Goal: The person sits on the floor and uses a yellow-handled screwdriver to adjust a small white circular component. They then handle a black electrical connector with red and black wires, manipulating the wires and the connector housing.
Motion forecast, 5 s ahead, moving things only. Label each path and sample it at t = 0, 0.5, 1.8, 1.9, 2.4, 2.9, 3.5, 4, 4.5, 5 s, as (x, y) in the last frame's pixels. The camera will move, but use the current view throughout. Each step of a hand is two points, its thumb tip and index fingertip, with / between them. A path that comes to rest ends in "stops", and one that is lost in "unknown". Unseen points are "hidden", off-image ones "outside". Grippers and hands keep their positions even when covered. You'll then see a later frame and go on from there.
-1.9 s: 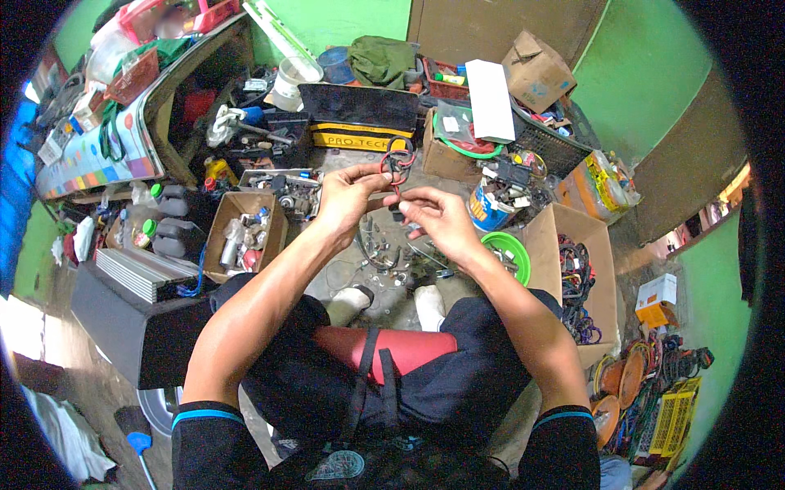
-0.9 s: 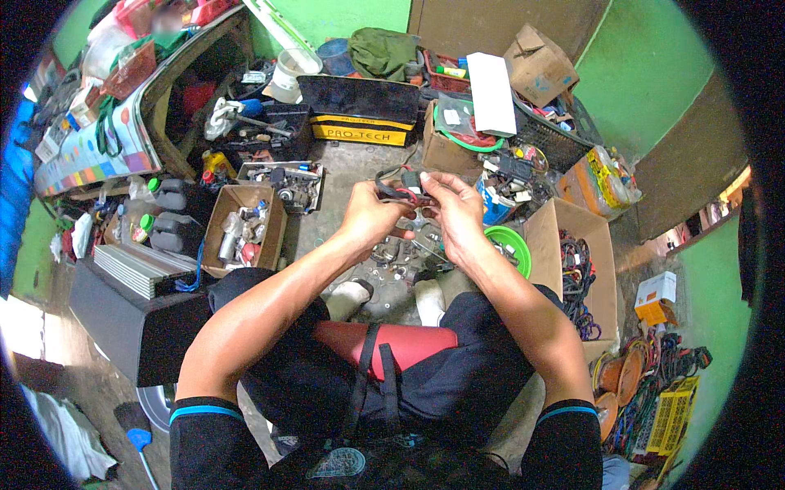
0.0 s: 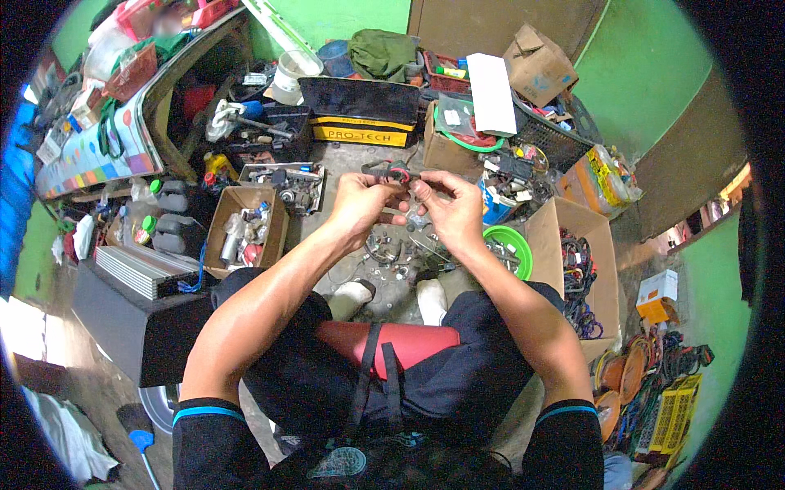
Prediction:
black electrical connector with red and black wires: (399, 179) (424, 172) (419, 176) (415, 172) (413, 164) (419, 170) (415, 165) (390, 166) (404, 174) (432, 158)
left hand: (401, 184)/(406, 183) (398, 169)/(405, 185) (405, 170)/(406, 177) (403, 170)/(405, 177) (401, 171)/(402, 176) (407, 182)/(409, 174) (401, 164)/(410, 176) (386, 153)/(389, 164) (388, 156)/(385, 155) (398, 157)/(396, 139)
right hand: (412, 185)/(414, 178) (425, 183)/(416, 178) (418, 185)/(411, 178) (421, 181)/(412, 178) (428, 175)/(419, 164) (433, 173)/(421, 164) (424, 189)/(430, 169) (416, 216)/(393, 197) (421, 194)/(426, 180) (496, 150)/(482, 143)

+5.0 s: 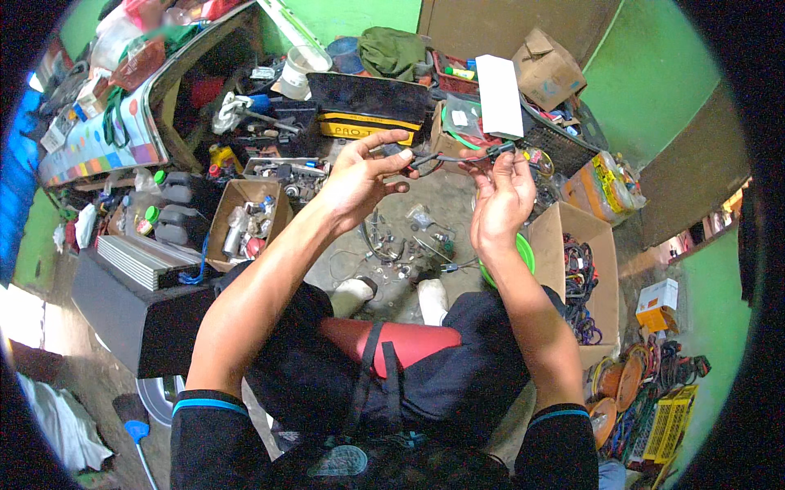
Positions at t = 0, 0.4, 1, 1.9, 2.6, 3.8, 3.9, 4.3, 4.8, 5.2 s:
black electrical connector with red and black wires: (442, 158) (449, 187) (463, 185) (431, 185) (423, 175) (430, 191) (430, 189) (440, 198) (428, 189) (429, 212)
left hand: (408, 156)/(406, 138) (427, 205)/(438, 182) (444, 203)/(445, 199) (416, 198)/(418, 185) (414, 188)/(415, 162) (426, 190)/(417, 178) (426, 189)/(418, 178) (425, 194)/(423, 187) (420, 187)/(410, 191) (429, 196)/(426, 208)
right hand: (506, 152)/(492, 145) (500, 151)/(483, 151) (497, 143)/(495, 139) (475, 146)/(469, 143) (450, 175)/(455, 159) (440, 194)/(446, 166) (444, 194)/(449, 165) (444, 198)/(440, 178) (446, 187)/(447, 179) (437, 211)/(432, 184)

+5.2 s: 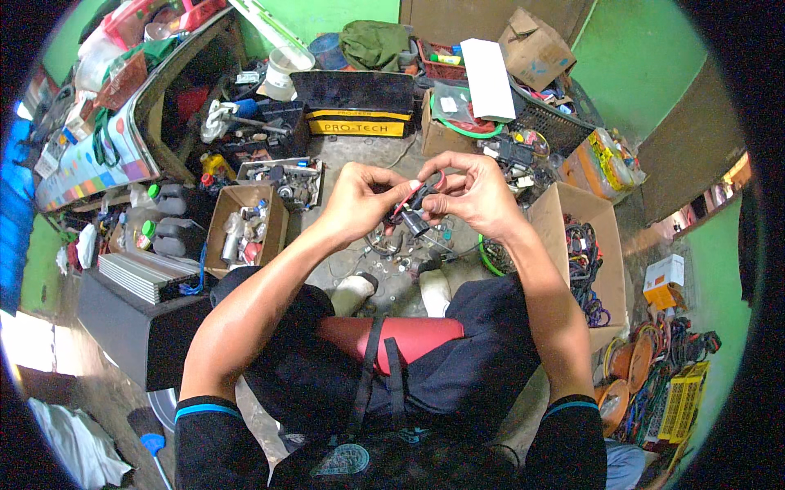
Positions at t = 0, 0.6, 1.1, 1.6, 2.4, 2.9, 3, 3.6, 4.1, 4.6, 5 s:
black electrical connector with red and black wires: (416, 203) (435, 170) (427, 190) (413, 192) (415, 186) (432, 180) (431, 180) (427, 183) (433, 178) (416, 179) (410, 189)
left hand: (414, 187)/(413, 200) (416, 181)/(421, 172) (422, 183)/(413, 180) (408, 189)/(407, 181) (427, 201)/(420, 173) (422, 194)/(415, 168) (425, 193)/(420, 172) (411, 184)/(411, 165) (425, 202)/(422, 179) (402, 165)/(411, 182) (387, 149)/(389, 184)
right hand: (423, 202)/(417, 174) (430, 166)/(440, 157) (425, 190)/(432, 172) (423, 191)/(411, 173) (431, 182)/(432, 159) (449, 173)/(450, 161) (454, 174)/(450, 161) (441, 163)/(438, 159) (455, 150)/(450, 143) (421, 187)/(434, 155) (411, 200)/(403, 163)

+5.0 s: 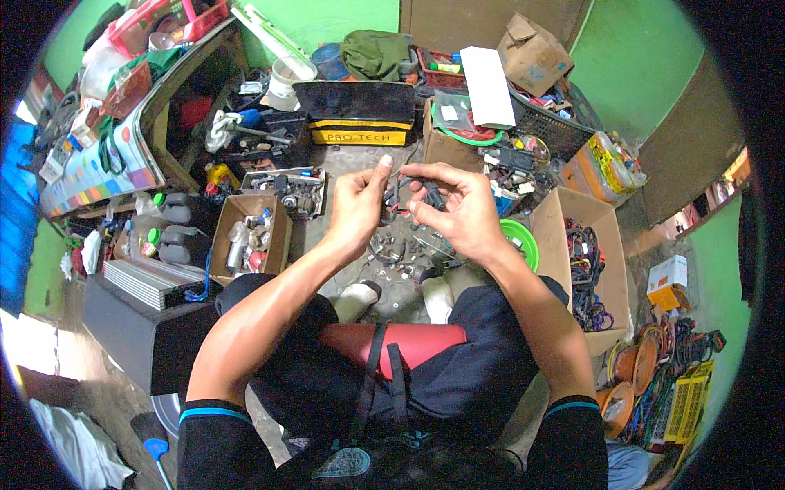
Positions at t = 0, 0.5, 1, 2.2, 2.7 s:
black electrical connector with red and black wires: (411, 197) (398, 203) (419, 184) (429, 164) (416, 174)
left hand: (388, 159)/(391, 193) (382, 156)/(370, 186) (412, 182)/(411, 164) (399, 181)/(407, 163) (396, 180)/(403, 171)
right hand: (412, 208)/(403, 172) (412, 189)/(402, 179) (442, 167)/(432, 159) (446, 165)/(445, 144) (431, 175)/(424, 149)

